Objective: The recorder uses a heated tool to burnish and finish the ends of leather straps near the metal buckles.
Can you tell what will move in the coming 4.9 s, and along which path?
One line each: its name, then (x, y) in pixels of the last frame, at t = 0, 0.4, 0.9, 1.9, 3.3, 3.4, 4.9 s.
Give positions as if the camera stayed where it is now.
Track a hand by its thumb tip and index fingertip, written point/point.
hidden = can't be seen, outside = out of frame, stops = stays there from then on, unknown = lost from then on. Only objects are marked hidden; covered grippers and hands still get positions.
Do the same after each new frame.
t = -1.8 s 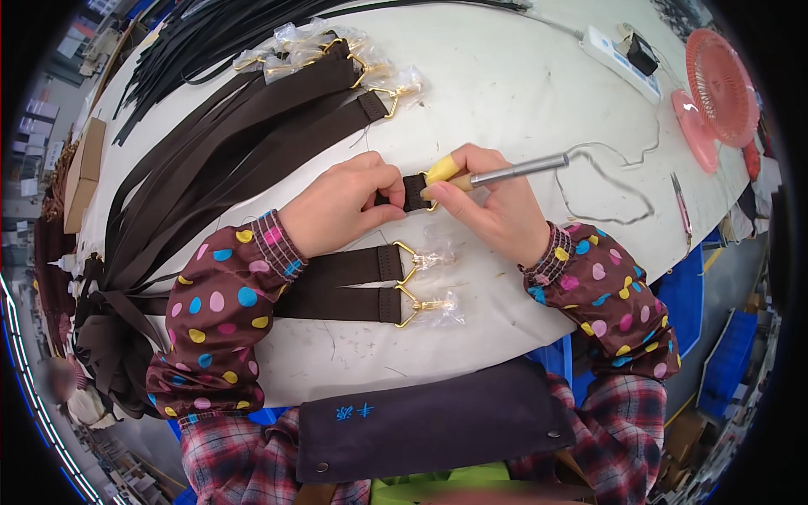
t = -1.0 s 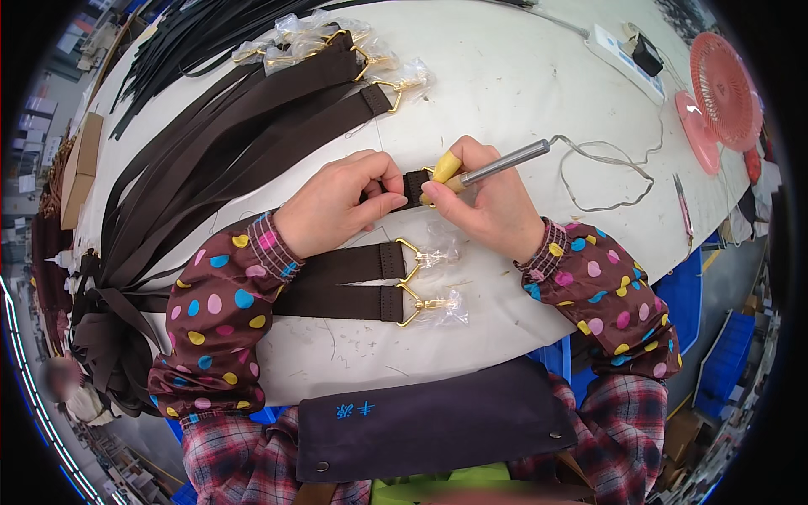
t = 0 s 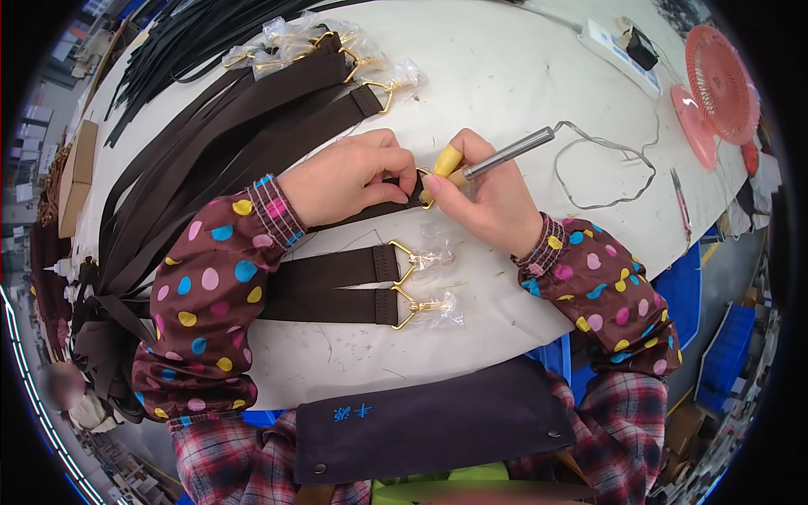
pen-shaped heated tool with silver handle: (496, 159) (491, 159) (490, 159) (483, 151) (483, 147) (483, 147) (443, 134)
brown strap with gold clasp: (391, 206) (390, 204) (388, 199) (385, 200) (387, 198) (387, 198) (370, 329)
brown strap with gold clasp: (347, 111) (347, 111) (347, 111) (347, 111) (347, 111) (347, 111) (356, 157)
left hand: (396, 199)/(402, 185) (400, 195)/(402, 182) (403, 185)/(402, 175) (399, 166)/(388, 165) (401, 156)/(390, 158) (400, 156)/(390, 157) (332, 195)/(329, 150)
right hand: (427, 184)/(447, 173) (421, 183)/(444, 172) (419, 182)/(440, 171) (413, 167)/(437, 157) (419, 162)/(442, 154) (419, 162)/(441, 154) (416, 140)/(415, 112)

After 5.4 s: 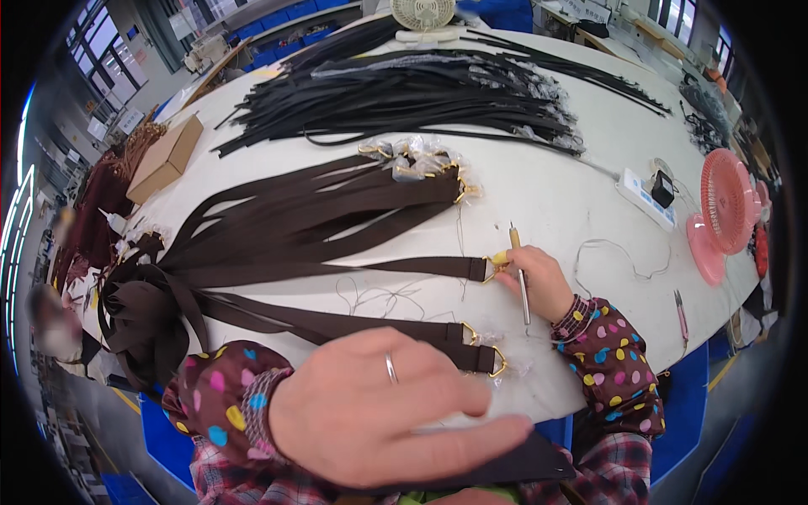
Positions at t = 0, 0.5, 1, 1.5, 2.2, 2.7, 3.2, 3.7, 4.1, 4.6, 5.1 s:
pen-shaped heated tool with silver handle: (521, 278) (535, 277) (542, 289) (529, 296) (524, 283) (522, 285) (546, 276) (558, 268) (539, 269) stops
brown strap with gold clasp: (452, 266) (465, 267) (452, 297) (453, 300) (465, 283) (470, 285) (472, 287) (478, 284) stops
left hand: (457, 418)/(501, 403) (405, 382)/(431, 364) (347, 317)/(370, 288) (367, 329)/(367, 302) (458, 297)/(461, 265) (449, 306)/(443, 295) (470, 310)/(476, 279) (467, 296)/(460, 290) stops
right hand: (505, 276)/(509, 262) (513, 277)/(515, 262) (519, 287)/(519, 275) (507, 291)/(507, 282) (499, 289)/(507, 267) (501, 284)/(504, 268) (518, 263)/(521, 239) (510, 271)/(510, 260) (489, 285)/(505, 279) stops

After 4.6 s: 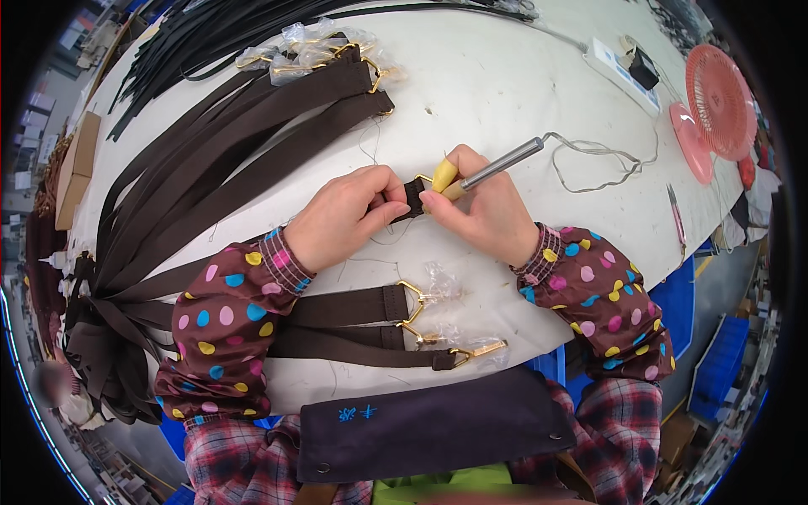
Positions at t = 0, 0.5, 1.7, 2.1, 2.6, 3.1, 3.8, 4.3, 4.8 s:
pen-shaped heated tool with silver handle: (490, 169) (490, 169) (486, 170) (483, 171) (492, 154) (482, 153) (483, 144) (477, 150) (475, 150)
brown strap with gold clasp: (410, 198) (411, 198) (407, 199) (406, 200) (394, 206) stops
left hand: (402, 211)/(391, 203) (403, 212)/(391, 204) (396, 211)/(386, 200) (397, 211)/(385, 200) (392, 181)/(381, 181) (394, 174)/(383, 174) (385, 190)/(375, 170) (389, 189)/(376, 180) (388, 184)/(376, 177)
right hand: (427, 197)/(447, 186) (426, 196)/(447, 185) (418, 202)/(441, 189) (418, 200)/(441, 188) (419, 180)/(444, 170) (415, 175)/(441, 164) (410, 172)/(436, 158) stops

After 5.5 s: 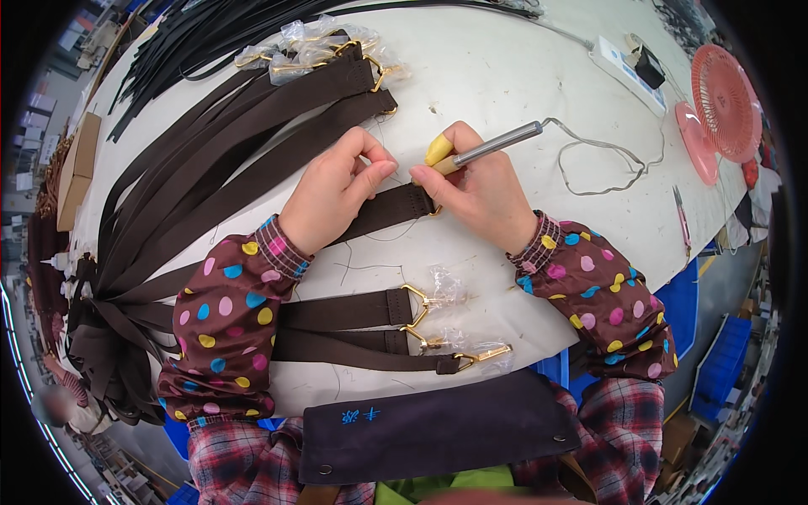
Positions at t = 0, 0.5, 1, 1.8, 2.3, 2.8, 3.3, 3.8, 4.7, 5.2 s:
pen-shaped heated tool with silver handle: (484, 148) (486, 148) (530, 170) (498, 178) (496, 178) (502, 171) (497, 171) (499, 167) (483, 161) (490, 157)
brown strap with gold clasp: (398, 206) (398, 207) (410, 205) (412, 205) (411, 204) (405, 221) (402, 220) (400, 210) stops
left hand: (388, 166)/(377, 167) (385, 168)/(368, 163) (399, 236)/(387, 208) (401, 220)/(390, 212) (400, 221)/(390, 211) (411, 214)/(407, 204) (411, 209)/(406, 199) (403, 187)/(393, 186) stops
right hand: (414, 173)/(442, 162) (416, 173)/(444, 160) (454, 183)/(474, 173) (428, 209)/(449, 195) (429, 206)/(449, 194) (434, 195)/(452, 191) (432, 195)/(449, 189) (426, 189)/(449, 178) (415, 185)/(440, 170) (422, 176)/(445, 169)

